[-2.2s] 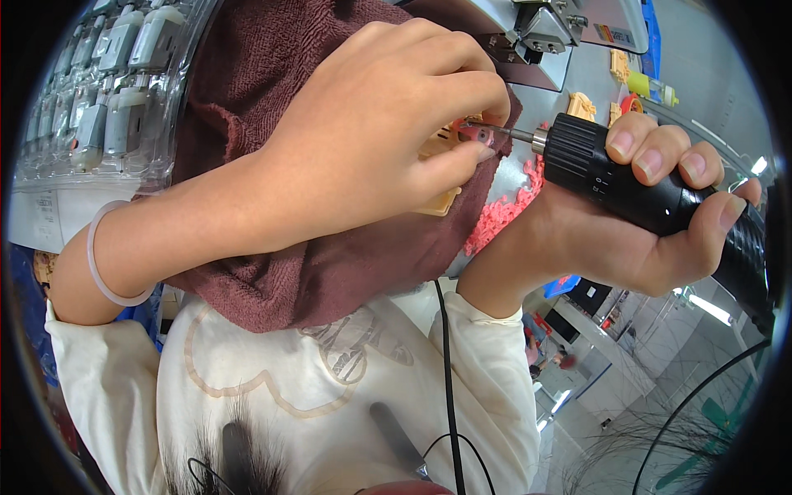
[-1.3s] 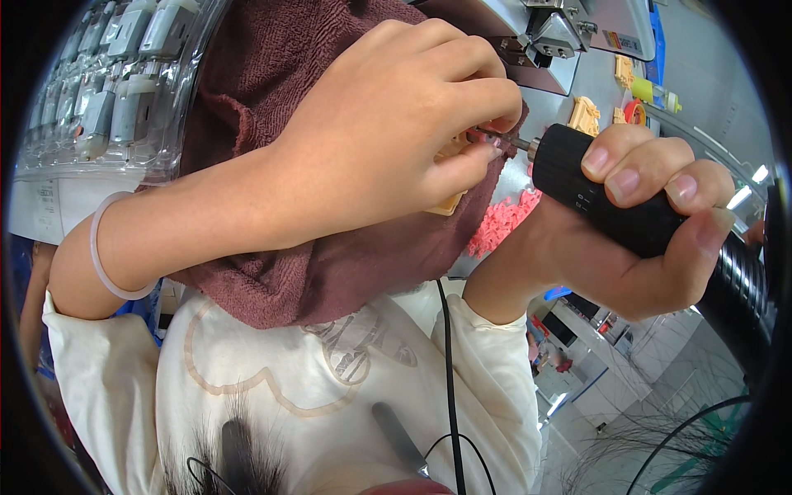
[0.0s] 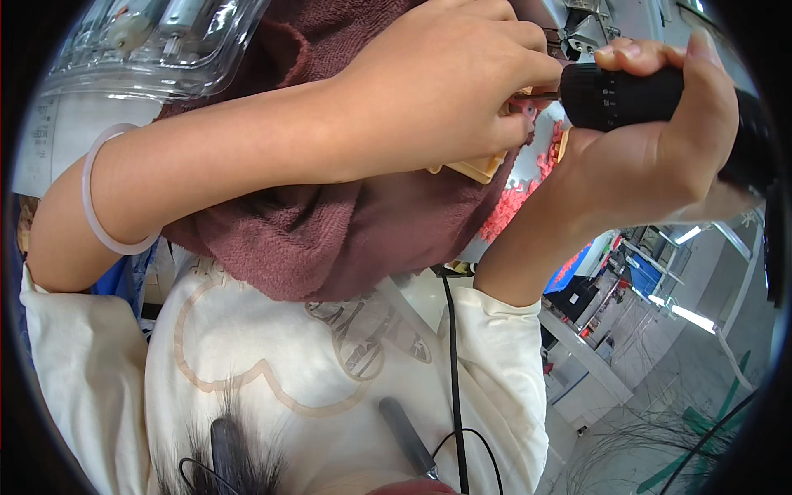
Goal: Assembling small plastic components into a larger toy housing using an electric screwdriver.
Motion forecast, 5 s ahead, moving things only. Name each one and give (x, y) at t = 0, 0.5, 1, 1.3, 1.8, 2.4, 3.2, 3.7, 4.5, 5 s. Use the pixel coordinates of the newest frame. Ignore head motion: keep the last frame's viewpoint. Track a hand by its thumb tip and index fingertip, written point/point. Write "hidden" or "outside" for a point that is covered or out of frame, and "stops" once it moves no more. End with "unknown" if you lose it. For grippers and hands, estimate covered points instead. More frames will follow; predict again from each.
black electric screwdriver: (674, 105) (686, 123) (675, 148) (671, 158) (683, 103) (673, 113) (673, 76) (678, 111) (663, 215) (635, 213)
beige toy housing with pink cap: (485, 146) (490, 143) (488, 145) (493, 134) (485, 113) (479, 132) (484, 129) (494, 119) (490, 106) (262, 242)
left hand: (528, 116)/(533, 87) (516, 110)/(533, 81) (527, 114)/(533, 83) (537, 102)/(531, 74) (527, 83)/(520, 56) (529, 99)/(526, 69) (525, 107)/(518, 71) (538, 129)/(539, 65) (437, 137)/(576, 45) (256, 406)/outside
right hand: (683, 67)/(679, 38) (711, 110)/(713, 88) (703, 112)/(723, 130) (693, 126)/(700, 140) unknown

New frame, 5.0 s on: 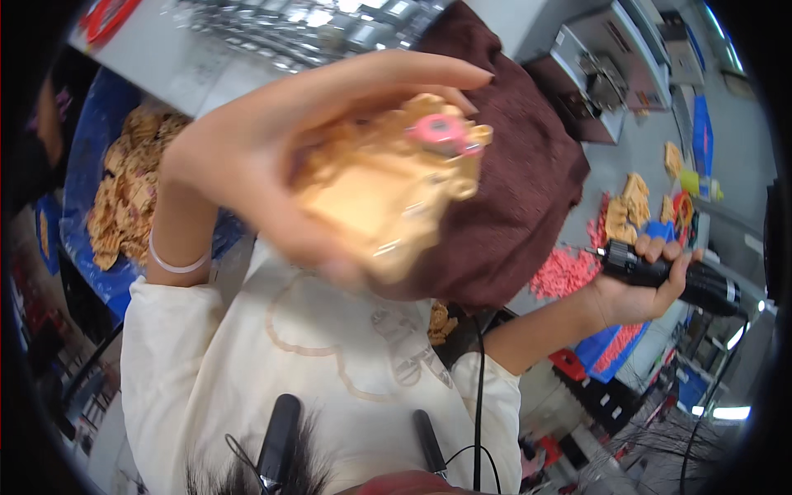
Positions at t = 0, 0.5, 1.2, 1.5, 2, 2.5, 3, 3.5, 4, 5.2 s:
black electric screwdriver: (671, 276) (669, 283) (589, 265) (565, 267) (586, 274) (560, 255) (582, 271) (543, 249) (558, 256) (595, 286)
maroon towel: (495, 186) (495, 186) (424, 177) (439, 149) (442, 154) (438, 148) (442, 159) (448, 143) (448, 153) (436, 171)
left hand: (320, 308)/(449, 75) (196, 198)/(195, 182) (359, 246)/(361, 210) (384, 222)/(374, 202) (370, 211)/(372, 189) (380, 220)/(376, 191) (370, 224)/(375, 186) (372, 227)/(364, 191) (377, 228)/(367, 204) (337, 240)/(328, 195)
right hand: (686, 265)/(699, 243) (688, 270)/(702, 242) (597, 243)/(651, 185) (548, 220)/(638, 182) (632, 255)/(655, 217) (591, 238)/(636, 182) (648, 268)/(663, 215) (594, 238)/(635, 168) (625, 258)/(646, 203) (647, 336)/(681, 241)

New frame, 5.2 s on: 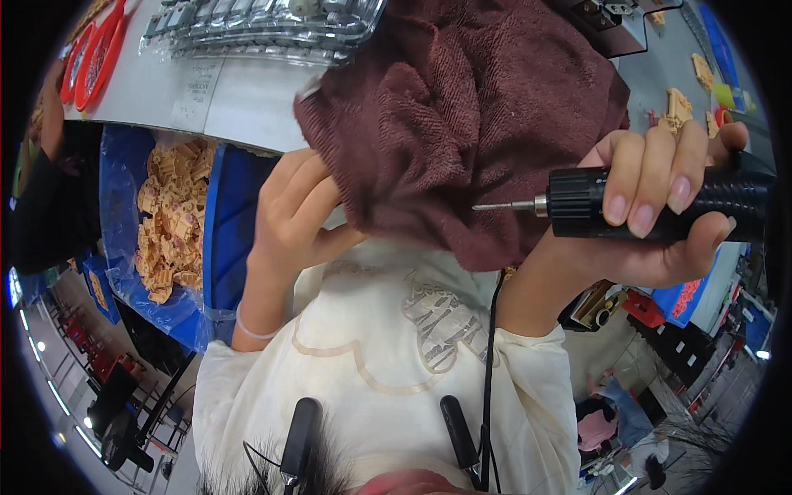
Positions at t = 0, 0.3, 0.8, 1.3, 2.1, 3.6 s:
black electric screwdriver: (662, 204) (692, 184) (673, 159) (620, 94) (601, 148) (601, 148)
small grey motor: hidden hidden hidden (278, 19) (453, 114) (441, 197)
left hand: (375, 217)/(350, 171) (271, 218)/(255, 168) (308, 19)/outside (228, 12)/(288, 7) (453, 58)/(455, 134) (458, 175)/(439, 201)
right hand: (728, 264)/(738, 135) (708, 179)/(708, 112) (664, 144)/(663, 125) (591, 110)/(632, 91) (660, 161)/(670, 151) (690, 176)/(693, 163)

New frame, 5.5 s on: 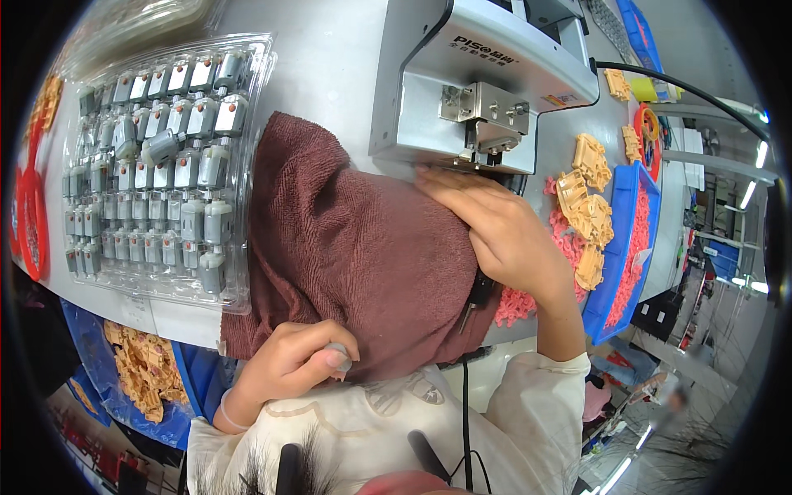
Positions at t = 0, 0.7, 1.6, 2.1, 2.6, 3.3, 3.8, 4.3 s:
right hand: (465, 218)/(426, 183) (465, 221)/(429, 185) (481, 234)/(440, 195) (480, 226)/(444, 198) (465, 213)/(438, 191) (443, 212)/(425, 191) (446, 212)/(431, 195) (444, 209)/(432, 195)

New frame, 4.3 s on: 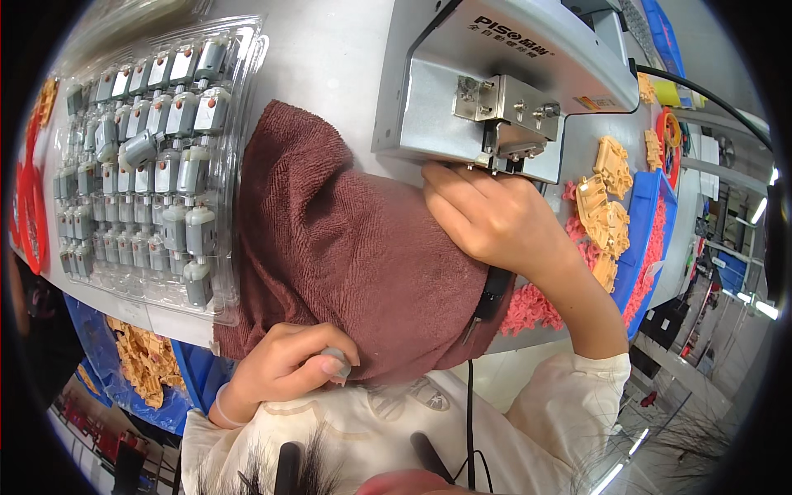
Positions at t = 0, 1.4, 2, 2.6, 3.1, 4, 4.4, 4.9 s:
left hand: (342, 363)/(350, 363) (343, 386)/(361, 371) (341, 390)/(356, 372) (342, 383)/(353, 369) (341, 365)/(351, 361) (344, 371)/(351, 364) (346, 363)/(351, 361) (342, 351)/(352, 354)
right hand: (456, 211)/(443, 196) (467, 227)/(447, 208) (476, 244)/(460, 213) (573, 262)/(573, 254) (639, 41)/(633, 19) (469, 197)/(451, 172) (486, 199)/(481, 189) (651, 3)/(657, 8)

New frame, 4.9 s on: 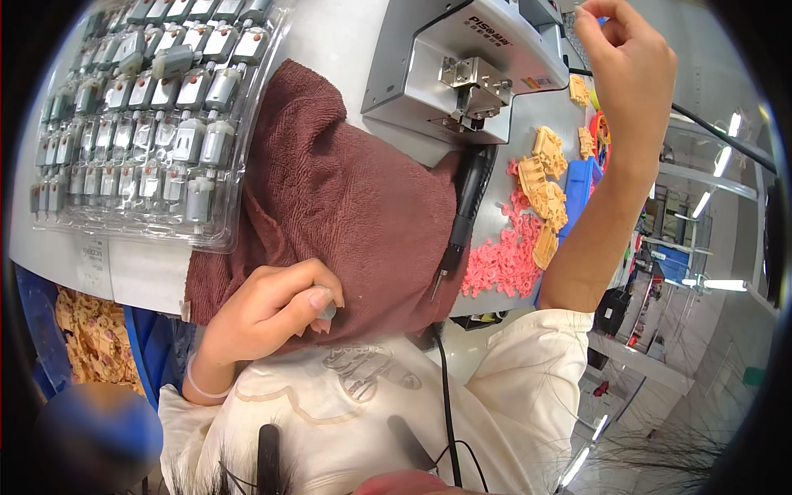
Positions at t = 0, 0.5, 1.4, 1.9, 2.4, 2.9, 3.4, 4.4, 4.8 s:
small grey motor: (324, 309) (322, 309) (338, 290) (350, 275) (363, 256) hidden hidden (426, 171) (431, 183)
beige toy housing: (535, 183) (535, 183) (536, 208) (427, 252) (422, 252) (411, 229) (413, 217) (399, 184) (412, 191)
left hand: (326, 296)/(332, 305) (323, 293)/(329, 305) (341, 272)/(343, 285) (350, 252)/(355, 268) (368, 263)/(370, 228) (436, 204)/(449, 187) (430, 217)/(441, 192) (371, 248)/(442, 198) (395, 257)/(438, 177)
right hand: (586, 15)/(590, 19) (563, 170)/(568, 164) (563, 215)/(573, 181) (437, 221)/(410, 195) (486, 280)/(490, 249) (495, 306)/(502, 286) (487, 289)/(492, 268) (520, 228)/(522, 212) (512, 173)/(518, 156)

